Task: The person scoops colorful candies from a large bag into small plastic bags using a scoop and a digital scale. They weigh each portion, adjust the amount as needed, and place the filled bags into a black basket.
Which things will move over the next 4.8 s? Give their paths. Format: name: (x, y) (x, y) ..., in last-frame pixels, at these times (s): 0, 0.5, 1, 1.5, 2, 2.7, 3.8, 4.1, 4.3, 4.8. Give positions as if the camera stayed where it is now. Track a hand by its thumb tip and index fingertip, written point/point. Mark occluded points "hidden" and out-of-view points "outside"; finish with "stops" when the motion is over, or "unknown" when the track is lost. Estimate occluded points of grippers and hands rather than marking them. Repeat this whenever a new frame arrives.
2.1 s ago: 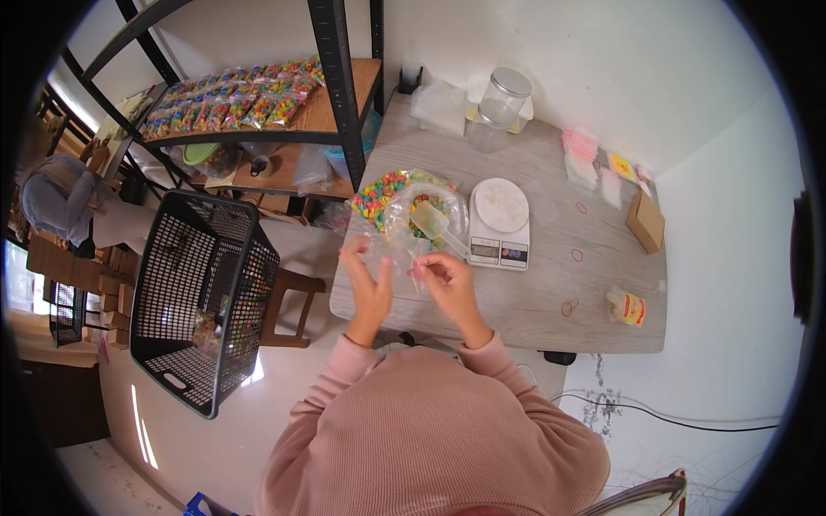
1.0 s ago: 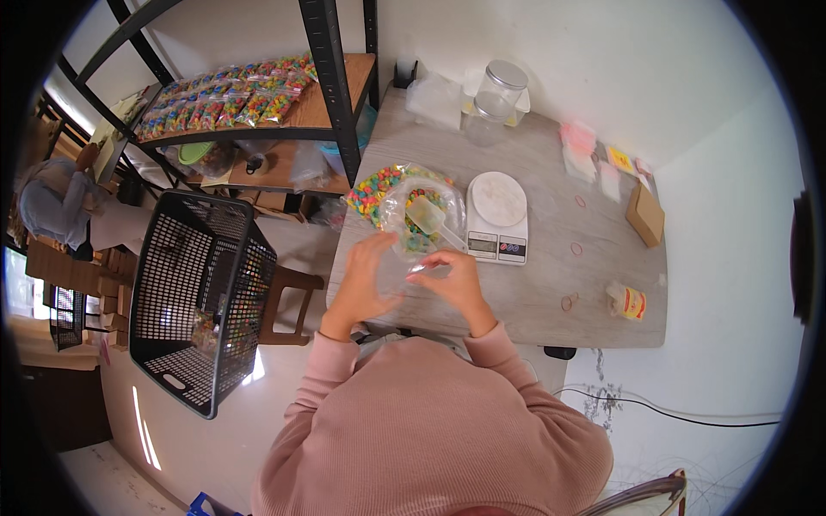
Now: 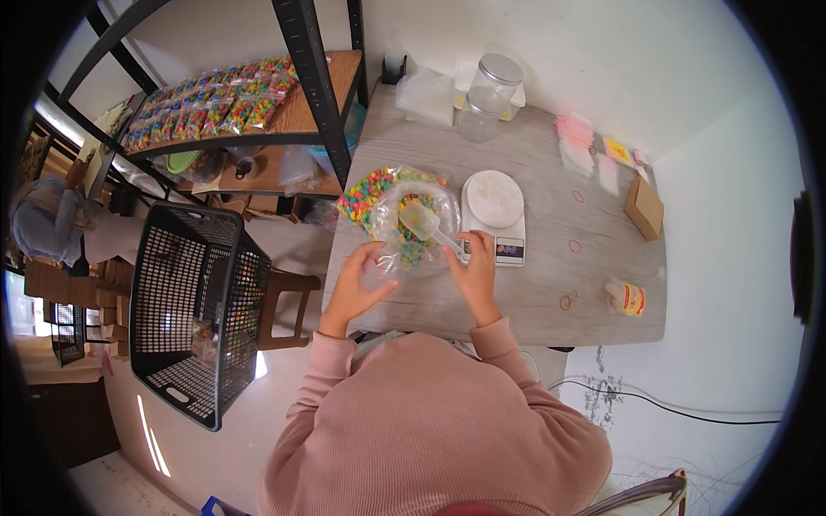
small clear plastic bag: (381, 264) (352, 247) (364, 254) (371, 251) (367, 240) (371, 245) (361, 244) (357, 236) (361, 232) (363, 240)
translucent plastic scoop: (423, 222) (423, 222) (426, 216) (428, 210) (428, 210) (421, 224) (435, 214) (433, 204) (412, 200) (433, 209)
left hand: (394, 283)/(384, 250) (346, 241)/(352, 236) (350, 228)/(367, 225) (357, 225)/(369, 222) (353, 213)/(365, 208) (355, 220)/(378, 219) (372, 241)/(362, 222) (356, 219)/(357, 208) (363, 211)/(366, 199) (359, 222)/(362, 215)
right hand: (445, 251)/(458, 241) (455, 231)/(462, 229) (462, 217)/(465, 216) (438, 239)/(440, 227) (446, 237)/(441, 222) (435, 244)/(434, 235) (453, 241)/(450, 230) (436, 224)/(427, 211) (424, 225)/(414, 214) (447, 235)/(444, 226)

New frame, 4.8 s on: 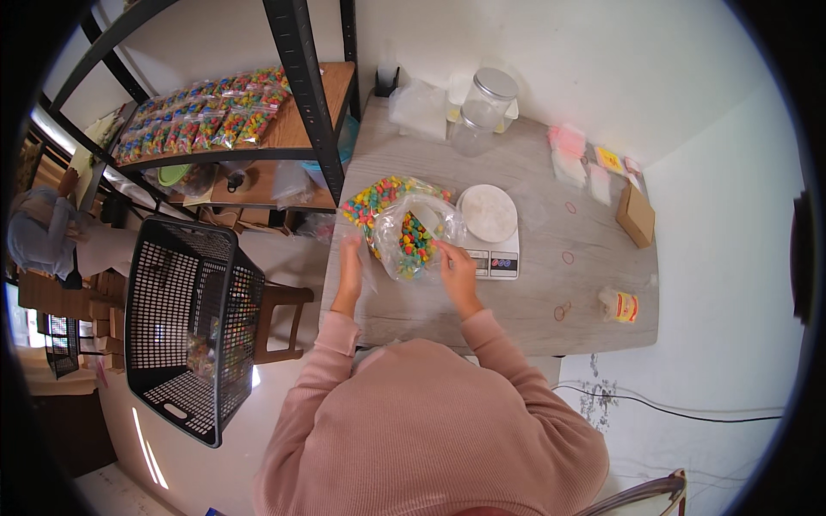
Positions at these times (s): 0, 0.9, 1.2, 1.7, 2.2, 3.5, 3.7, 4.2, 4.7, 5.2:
small clear plastic bag: (357, 255) (369, 265) (357, 262) (379, 265) (400, 265) (369, 283) (375, 284) (372, 282) (363, 278) (387, 271)
translucent plastic scoop: (427, 224) (417, 246) (423, 237) (433, 240) (434, 243) (427, 233) (420, 242) (414, 247) (421, 246) (433, 244)
left hand: (354, 238)/(356, 230) (359, 242)/(370, 236) (363, 252)/(355, 238) (400, 275)/(380, 243) (422, 275)/(406, 235) (353, 257)/(365, 252) (362, 257)/(376, 253) (358, 254)/(374, 252) (364, 261)/(360, 249) (403, 280)/(380, 250)
right hand: (442, 251)/(439, 242) (430, 255)/(427, 249) (461, 253)/(457, 247) (486, 241)/(480, 235) (472, 217)/(469, 204) (448, 265)/(448, 258) (435, 277)/(437, 269) (439, 268)/(438, 262) (462, 262)/(462, 256) (487, 249)/(484, 242)

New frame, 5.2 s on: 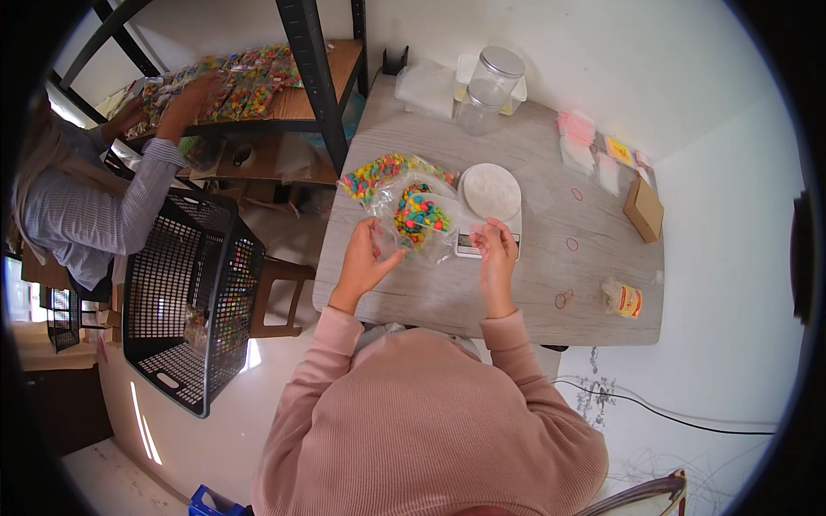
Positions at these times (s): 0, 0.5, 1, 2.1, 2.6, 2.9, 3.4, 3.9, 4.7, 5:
small clear plastic bag: (383, 244) (394, 246) (393, 242) (380, 231) (361, 237) (384, 236) (397, 242) (392, 230) (439, 270) (461, 281)
translucent plastic scoop: (432, 218) (424, 231) (422, 225) (449, 211) (418, 210) stops
left hand: (399, 253)/(378, 222) (414, 254)/(392, 218) (415, 249)/(390, 213) (403, 240)/(376, 210) (381, 247)/(354, 219) (400, 247)/(371, 216) (410, 264)/(405, 232) (403, 248)/(395, 216) (445, 259)/(446, 255) (465, 270)/(467, 267)
right hand: (488, 227)/(485, 220) (472, 220)/(470, 208) (474, 208)/(472, 193) (500, 226)/(502, 217) (435, 239)/(440, 233) (406, 247)/(412, 231) (419, 232)/(418, 227) (413, 222)/(413, 217) (454, 266)/(461, 260) (481, 272)/(487, 257)

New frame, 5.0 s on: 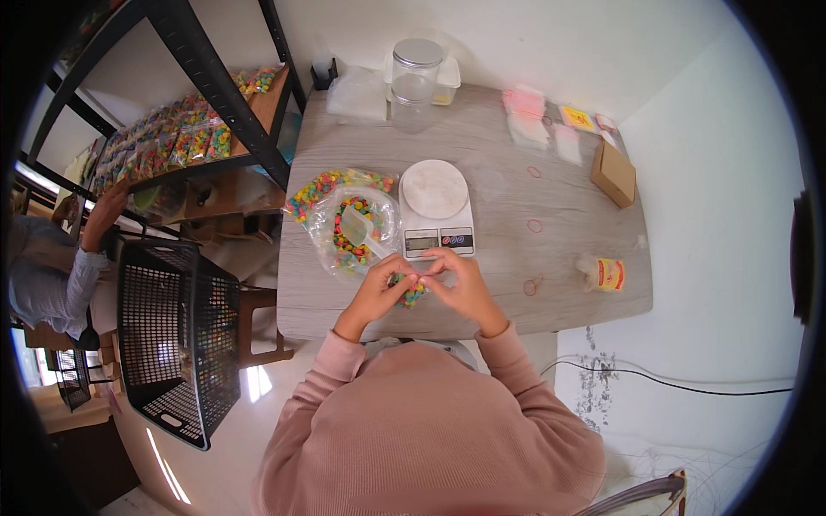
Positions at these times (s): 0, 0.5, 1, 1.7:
small clear plastic bag: (409, 288) (439, 185) stops
left hand: (411, 276)/(413, 273) (346, 266)/(346, 252) (329, 269)/(330, 257) (320, 272)/(320, 260)
right hand: (426, 276)/(430, 259) (464, 182)/(471, 174) (473, 187)/(478, 183) (476, 186)/(480, 185)

